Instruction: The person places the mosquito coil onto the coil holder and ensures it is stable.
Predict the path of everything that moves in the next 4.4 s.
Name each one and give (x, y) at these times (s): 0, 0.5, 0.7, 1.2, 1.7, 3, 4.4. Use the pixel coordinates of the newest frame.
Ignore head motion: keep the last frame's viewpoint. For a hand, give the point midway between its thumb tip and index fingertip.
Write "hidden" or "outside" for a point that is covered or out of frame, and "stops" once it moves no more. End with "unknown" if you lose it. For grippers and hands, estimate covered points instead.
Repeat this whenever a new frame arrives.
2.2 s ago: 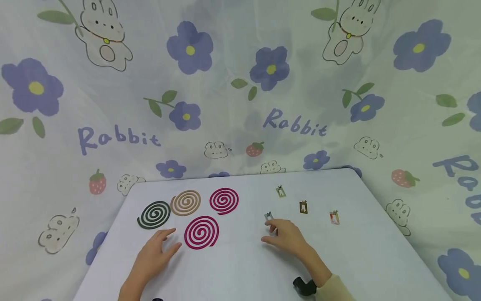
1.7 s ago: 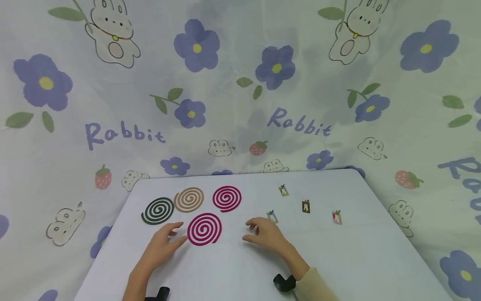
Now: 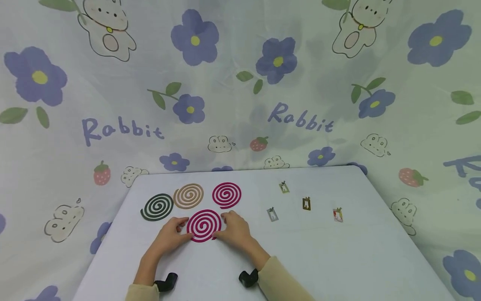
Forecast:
magenta mosquito coil: (204, 226) (205, 226) (205, 225) (207, 223) (210, 223) (220, 226) (229, 220)
left hand: (185, 229) (187, 230) (186, 226) (187, 222) (190, 222) (202, 221) (212, 216)
right hand: (212, 228) (210, 230) (210, 229) (213, 220) (216, 219) (224, 217) (236, 216)

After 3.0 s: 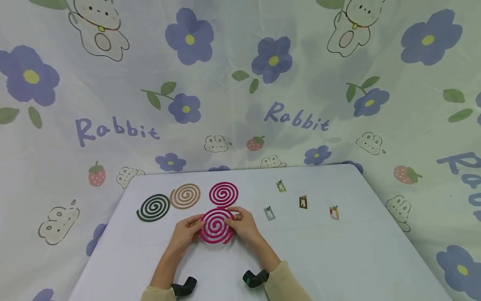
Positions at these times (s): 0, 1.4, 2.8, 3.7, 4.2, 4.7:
magenta mosquito coil: (216, 226) (226, 220) (245, 213) (255, 212) (258, 210) (262, 210)
left hand: (199, 221) (209, 216) (228, 209) (238, 207) (242, 206) (247, 205)
right hand: (220, 217) (233, 216) (248, 208) (259, 206) (262, 205) (266, 204)

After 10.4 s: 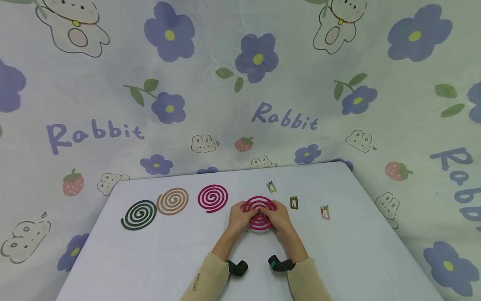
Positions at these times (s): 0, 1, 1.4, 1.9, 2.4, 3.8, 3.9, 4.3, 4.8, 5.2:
left hand: (251, 209) (250, 210) (249, 209) (248, 210) (244, 212) (226, 221) (223, 221) (208, 219) (192, 210) (186, 199)
right hand: (259, 208) (260, 209) (261, 209) (265, 210) (269, 212) (264, 217) (259, 216) (242, 212) (222, 203) (213, 197)

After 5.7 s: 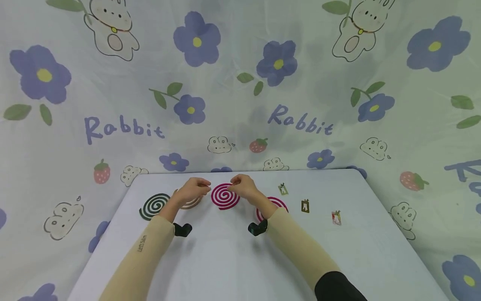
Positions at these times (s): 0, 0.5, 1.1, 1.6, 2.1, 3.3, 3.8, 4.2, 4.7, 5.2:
magenta mosquito coil: (225, 196) (225, 196) (225, 196) (226, 196) (226, 195) (227, 195) (232, 192) (237, 193) (243, 194) (247, 194)
left hand: (204, 187) (208, 185) (207, 188) (209, 191) (208, 192) (209, 190) (215, 186) (219, 187) (228, 191) (233, 191)
right hand: (225, 186) (229, 189) (232, 192) (233, 193) (233, 194) (235, 187) (239, 183) (240, 186) (246, 187) (249, 190)

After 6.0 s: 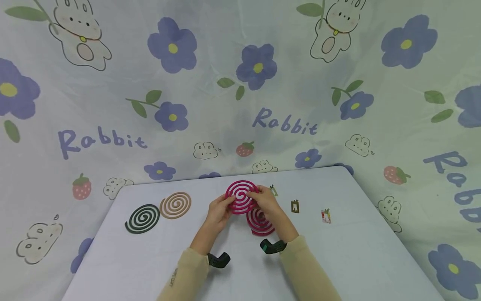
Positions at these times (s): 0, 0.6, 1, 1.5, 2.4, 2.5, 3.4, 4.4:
magenta mosquito coil: (243, 196) (245, 194) (248, 190) (252, 176) (264, 165) (266, 165) (271, 178) (273, 183)
left hand: (229, 195) (233, 191) (237, 186) (241, 172) (254, 159) (255, 160) (260, 172) (262, 179)
right hand: (243, 193) (247, 191) (250, 187) (254, 172) (266, 162) (267, 163) (270, 175) (273, 180)

